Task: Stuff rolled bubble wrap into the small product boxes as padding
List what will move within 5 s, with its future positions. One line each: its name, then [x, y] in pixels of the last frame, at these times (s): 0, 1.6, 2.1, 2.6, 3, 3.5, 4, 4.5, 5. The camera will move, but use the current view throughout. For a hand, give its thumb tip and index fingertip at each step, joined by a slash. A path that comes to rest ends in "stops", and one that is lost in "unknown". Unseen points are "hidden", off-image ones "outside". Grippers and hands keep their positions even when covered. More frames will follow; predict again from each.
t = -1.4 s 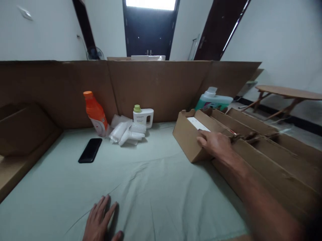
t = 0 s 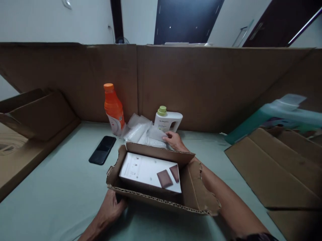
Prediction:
cardboard box with white product carton: [158, 179] [158, 212] [157, 212] [156, 212] [143, 184] [152, 154] [153, 156] [163, 154] [163, 154]
clear bubble wrap strip: [157, 135] [232, 215] stops
clear bubble wrap strip: [137, 133] [137, 133] [133, 137] [188, 168] [207, 186] [202, 182] [191, 230] outside outside
left hand: [129, 194]/[133, 182] [115, 232]/[115, 217] unknown
right hand: [164, 132]/[165, 130] [198, 190]/[189, 187] [139, 134]/[132, 131] [207, 186]/[203, 178] [180, 231]/[178, 199] [210, 179]/[204, 167] [191, 205]/[186, 202] outside outside/[174, 240]

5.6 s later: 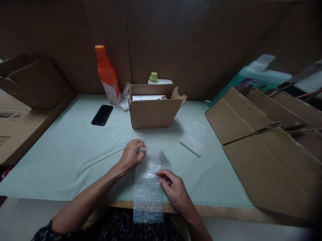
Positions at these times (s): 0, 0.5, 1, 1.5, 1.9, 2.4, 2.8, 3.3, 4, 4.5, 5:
clear bubble wrap strip: [193, 139] [193, 139] [197, 148] [150, 172] [147, 173] [147, 175] [148, 177] [146, 179] [151, 169] [150, 168] [148, 170]
clear bubble wrap strip: [148, 184] [150, 176] [148, 172] [147, 169] [145, 168] [146, 168] [147, 171] [146, 171] [150, 160] [149, 159] [147, 163]
left hand: [144, 148]/[147, 147] [151, 161]/[155, 148] [148, 154]/[149, 144] [136, 179]/[144, 171] [125, 184]/[135, 177] [133, 212]/[139, 183] [130, 207]/[140, 203] [126, 211]/[137, 206] [138, 176]/[141, 163] [141, 174]/[144, 160] [141, 174]/[142, 159]
right hand: [159, 177]/[155, 176] [186, 167]/[182, 159] [195, 154]/[195, 154] [150, 205]/[146, 185] [147, 208]/[141, 203] [148, 220]/[140, 205] [160, 175]/[159, 167] [163, 219]/[149, 206] [156, 198]/[151, 187] [156, 181]/[153, 172] [156, 181]/[153, 169]

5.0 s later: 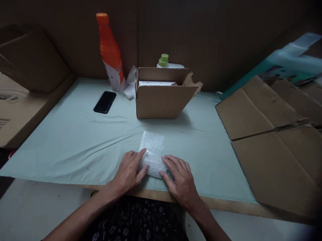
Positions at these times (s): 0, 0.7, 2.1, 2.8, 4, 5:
cardboard box with white product carton: [164, 94] [164, 94] [163, 112] [163, 114] [190, 117] [45, 110]
clear bubble wrap strip: [153, 163] [155, 166] [191, 105] hidden [218, 111] [218, 111]
clear bubble wrap strip: [152, 155] [152, 163] [191, 105] hidden [218, 111] [218, 111]
left hand: [145, 165]/[147, 150] [150, 166]/[142, 146] [136, 119]/[145, 119] [137, 115]/[147, 110] [163, 128]/[155, 109] [42, 140]/[36, 136]
right hand: [161, 173]/[158, 162] [158, 171]/[161, 153] [197, 92]/[195, 94] [179, 98]/[182, 100] [197, 134]/[198, 130] [83, 112]/[79, 99]

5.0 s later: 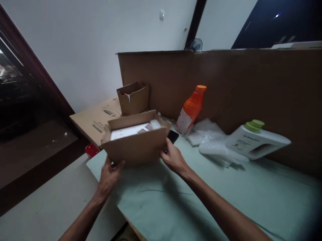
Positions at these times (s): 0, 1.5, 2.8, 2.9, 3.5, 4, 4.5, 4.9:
cardboard box with white product carton: [137, 139] hidden [121, 117] stops
cardboard box with red snack bag: [321, 174] [321, 174] [319, 235] [306, 233] [289, 218] [285, 207] stops
clear bubble wrap strip: hidden [210, 152] [210, 152] [210, 152] [183, 159] outside outside outside
left hand: [123, 160]/[117, 151] [183, 236]/[189, 225] [225, 214]/[233, 192] [216, 179]/[220, 169] [182, 161]/[183, 162] outside outside [188, 215]/[186, 202]

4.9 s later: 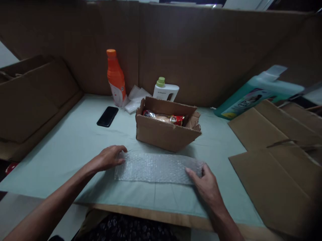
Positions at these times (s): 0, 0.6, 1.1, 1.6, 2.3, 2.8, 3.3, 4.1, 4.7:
cardboard box with red snack bag: [166, 125] [159, 122] [158, 123] [159, 123] [160, 117] stops
clear bubble wrap strip: [157, 168] [156, 165] [157, 169] [157, 168] [153, 176] [154, 188] [149, 170] [148, 165] [148, 166]
left hand: [124, 161]/[126, 154] [136, 140]/[133, 124] [135, 182]/[143, 171] [134, 140]/[129, 124] [115, 166]/[116, 164] [140, 163]/[150, 147] [139, 190]/[146, 188] [139, 176]/[142, 157] [140, 180]/[144, 167]
right hand: [190, 167]/[194, 162] [181, 141]/[183, 132] [185, 175]/[181, 167] [177, 144]/[178, 137] [188, 184]/[187, 179] [166, 235]/[162, 206] [183, 149]/[194, 131] [163, 194]/[155, 183] [160, 184]/[155, 176]

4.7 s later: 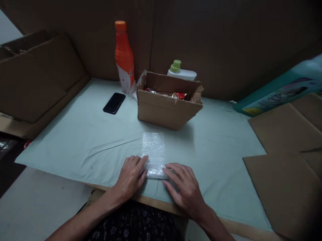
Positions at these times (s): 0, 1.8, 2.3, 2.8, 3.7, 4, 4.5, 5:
cardboard box with red snack bag: [168, 101] [169, 114] [164, 129] [170, 132] [138, 151] [142, 140] [134, 139] [171, 128]
clear bubble wrap strip: [154, 157] hidden hidden [185, 139] stops
left hand: [144, 169]/[149, 157] [144, 119]/[152, 124] [137, 140]/[146, 144] [141, 146]/[132, 123] [113, 138]/[112, 124] [115, 139]/[120, 130] [86, 151]/[89, 140] [146, 161]/[128, 133]

